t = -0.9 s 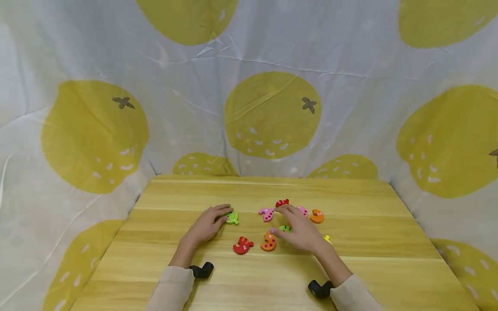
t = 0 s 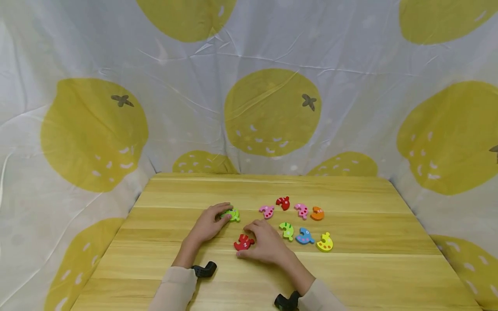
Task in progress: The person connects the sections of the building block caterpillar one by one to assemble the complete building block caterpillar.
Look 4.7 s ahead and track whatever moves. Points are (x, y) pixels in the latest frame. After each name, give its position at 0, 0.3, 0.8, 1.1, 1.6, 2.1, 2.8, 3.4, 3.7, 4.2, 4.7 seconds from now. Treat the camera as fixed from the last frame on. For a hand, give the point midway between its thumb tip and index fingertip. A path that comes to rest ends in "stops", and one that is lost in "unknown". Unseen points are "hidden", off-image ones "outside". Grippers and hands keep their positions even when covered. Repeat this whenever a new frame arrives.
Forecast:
large red caterpillar block: (243, 244) (245, 240) (249, 229) (247, 226) (244, 224) stops
left hand: (227, 212) (227, 213) (228, 214) (228, 216) (229, 216) (229, 216) (228, 215) (230, 217) (230, 218) (232, 219) (233, 221)
right hand: (235, 243) (236, 241) (240, 230) (237, 227) (235, 224) (234, 226) (238, 222) (256, 228) (259, 234) (260, 240) (255, 234)

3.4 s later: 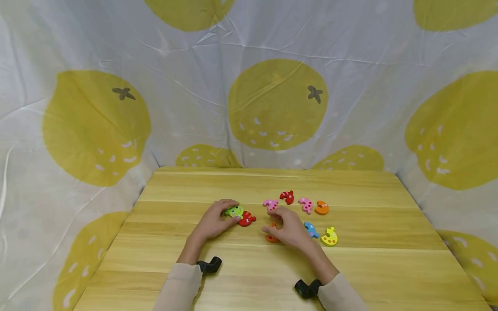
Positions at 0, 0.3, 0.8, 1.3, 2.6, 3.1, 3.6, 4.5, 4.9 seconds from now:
orange spotted caterpillar block: (272, 236) (272, 236) (273, 233) (269, 228) (255, 222) (254, 223) (254, 224) (250, 227) (248, 227)
right hand: (260, 223) (263, 229) (264, 235) (259, 229) (245, 223) (246, 223) (262, 207) (263, 209) (259, 211)

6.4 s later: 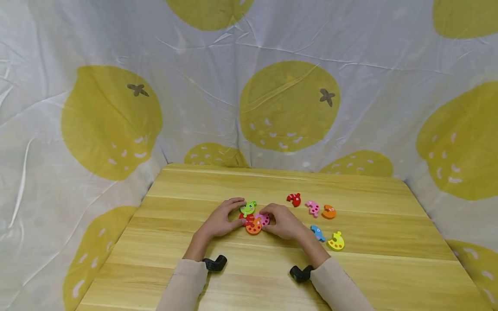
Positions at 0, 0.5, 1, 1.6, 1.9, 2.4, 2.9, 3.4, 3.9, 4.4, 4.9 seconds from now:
green striped caterpillar block: (299, 229) (299, 229) (299, 229) (299, 229) (299, 229) (300, 228) (300, 226) (294, 216) (278, 210) (271, 210) (270, 213)
right hand: (255, 222) (259, 219) (280, 215) (291, 228) (291, 230) (291, 229) (292, 228) (287, 218) (270, 212) (264, 212) (262, 213)

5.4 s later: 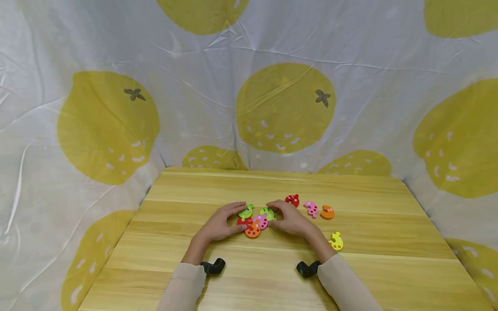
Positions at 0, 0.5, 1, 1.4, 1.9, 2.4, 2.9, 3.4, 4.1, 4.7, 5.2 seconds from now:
blue caterpillar block: (312, 235) (312, 235) (312, 235) (312, 235) (316, 236) (308, 227) (289, 218) (279, 218) (276, 220) stops
right hand: (263, 215) (277, 213) (299, 222) (306, 232) (305, 236) (298, 228) (280, 219) (270, 218) (269, 221) (274, 219) (298, 219)

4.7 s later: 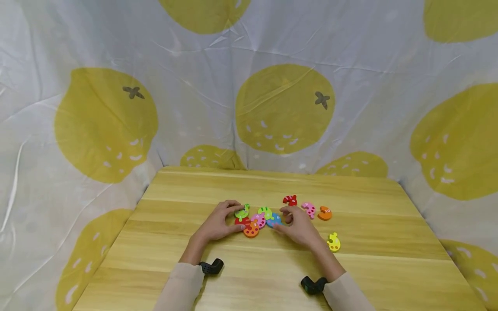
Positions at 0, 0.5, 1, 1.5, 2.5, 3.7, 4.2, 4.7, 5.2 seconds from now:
yellow caterpillar block: (334, 243) (334, 243) (334, 243) (332, 241) (306, 232) (282, 228) (282, 229) (280, 230) (279, 233)
right hand: (272, 219) (296, 220) (320, 229) (323, 242) (297, 232) (274, 228) (274, 229) (273, 231) (280, 216)

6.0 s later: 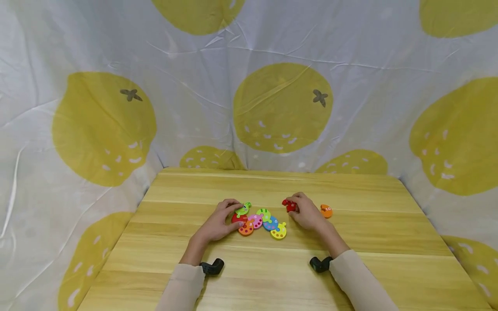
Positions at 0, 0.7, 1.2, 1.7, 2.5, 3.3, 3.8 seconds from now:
small red striped caterpillar block: (290, 206) (292, 213) (297, 216) (296, 217) (289, 222) stops
right hand: (283, 206) (284, 215) (289, 219) (288, 219) (281, 225) (281, 227) (290, 217)

